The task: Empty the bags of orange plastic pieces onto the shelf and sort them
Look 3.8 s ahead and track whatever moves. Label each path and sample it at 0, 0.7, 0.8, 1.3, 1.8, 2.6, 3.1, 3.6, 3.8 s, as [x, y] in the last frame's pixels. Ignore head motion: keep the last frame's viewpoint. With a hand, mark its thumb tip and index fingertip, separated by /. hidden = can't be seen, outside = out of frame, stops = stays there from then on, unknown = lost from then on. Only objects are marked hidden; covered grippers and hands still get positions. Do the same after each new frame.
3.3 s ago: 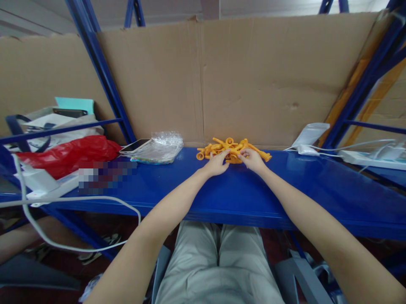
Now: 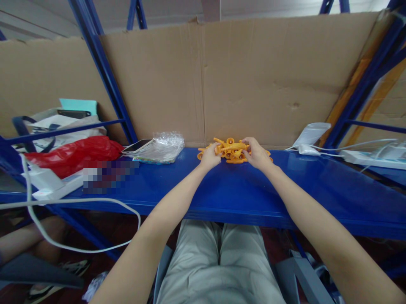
orange plastic cap: [240, 146] [241, 145] [241, 145] [238, 152] [240, 150] [244, 146] [278, 139] [282, 154] [281, 155]
right hand: [245, 151]/[240, 143] [244, 151]/[242, 138] [241, 150]/[241, 142] [235, 155]/[236, 151] [240, 154]/[236, 148] [249, 148]/[243, 144] [276, 145]/[278, 140] [277, 158]/[280, 157] [277, 157]/[281, 157]

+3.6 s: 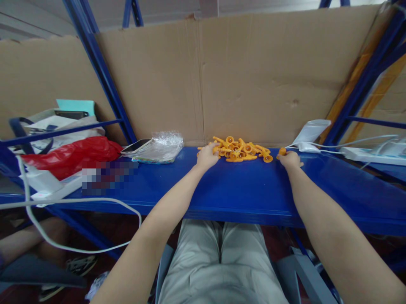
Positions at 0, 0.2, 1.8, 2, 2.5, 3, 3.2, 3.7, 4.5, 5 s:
orange plastic cap: [282, 152] [281, 153] [271, 144] stops
orange T-shaped plastic piece: [217, 149] [217, 150] [219, 149] [218, 150] [218, 148] [217, 145] [216, 144] [226, 140] [227, 139] [190, 140]
left hand: [216, 152]/[220, 145] [216, 152]/[220, 144] [217, 153]/[221, 145] [217, 153]/[221, 145] [215, 151]/[221, 146] [212, 149]/[219, 140] [213, 148]/[217, 136] [222, 151]/[223, 155] [227, 158]/[227, 158] [196, 152]/[196, 152]
right hand: [277, 156]/[280, 155] [277, 155]/[281, 155] [269, 149]/[267, 149] [272, 150]/[270, 147] [271, 131]/[267, 125] [224, 149]/[215, 140] [224, 151]/[212, 144] [223, 153]/[216, 142] [224, 153]/[218, 139] [225, 154]/[218, 147]

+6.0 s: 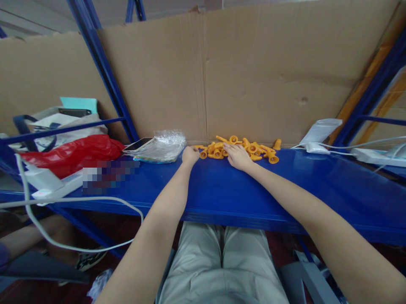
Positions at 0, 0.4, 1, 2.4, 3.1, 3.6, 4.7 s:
right hand: [228, 154]/[222, 148] [228, 155]/[222, 148] [229, 155]/[221, 148] [228, 153]/[226, 153] [228, 153]/[226, 153] [228, 152]/[226, 154] [234, 144]/[231, 146]

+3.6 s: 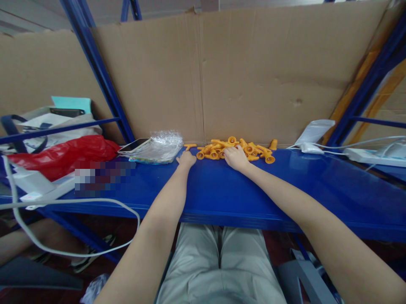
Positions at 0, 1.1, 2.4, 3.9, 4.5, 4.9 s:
orange plastic cap: hidden hidden [241, 138] [233, 151] [234, 145] [238, 143]
left hand: [192, 157]/[193, 153] [191, 156]/[191, 153] [195, 152]/[196, 146] [211, 149]/[217, 143] [212, 148]/[217, 139] [215, 147]/[217, 140]
right hand: [225, 153]/[224, 154] [231, 145]/[228, 146] [239, 134]/[236, 135] [240, 146]/[234, 147] [235, 148]/[235, 144] [242, 148]/[237, 140]

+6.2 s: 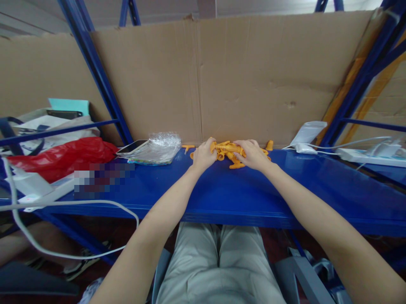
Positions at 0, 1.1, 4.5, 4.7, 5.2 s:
orange plastic cap: [235, 149] [234, 147] hidden [276, 146] [276, 146]
orange T-shaped plastic piece: [217, 147] [218, 150] [214, 168] [215, 167] [217, 151]
left hand: [213, 149]/[216, 141] [218, 154]/[220, 150] [225, 168]/[221, 166] [225, 168]/[221, 166] [216, 156]/[220, 149]
right hand: [234, 152]/[231, 144] [242, 147]/[233, 143] unknown

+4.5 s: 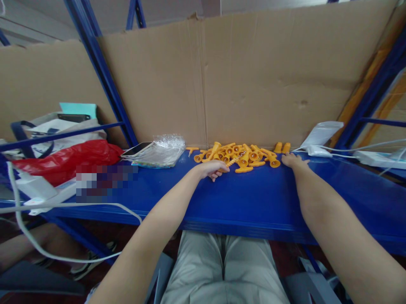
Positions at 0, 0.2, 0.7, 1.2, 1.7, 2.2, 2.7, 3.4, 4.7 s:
orange T-shaped plastic piece: [219, 171] [219, 171] [222, 154] [221, 150] [224, 145] [233, 140] [231, 140] [225, 141] [191, 149]
left hand: [230, 172]/[226, 170] [230, 172]/[226, 170] [221, 159]/[225, 152] [215, 154]/[221, 144] [218, 148]/[217, 134] [231, 163]/[232, 163] [232, 163]/[233, 165] [228, 161]/[228, 162] [192, 153]/[191, 154]

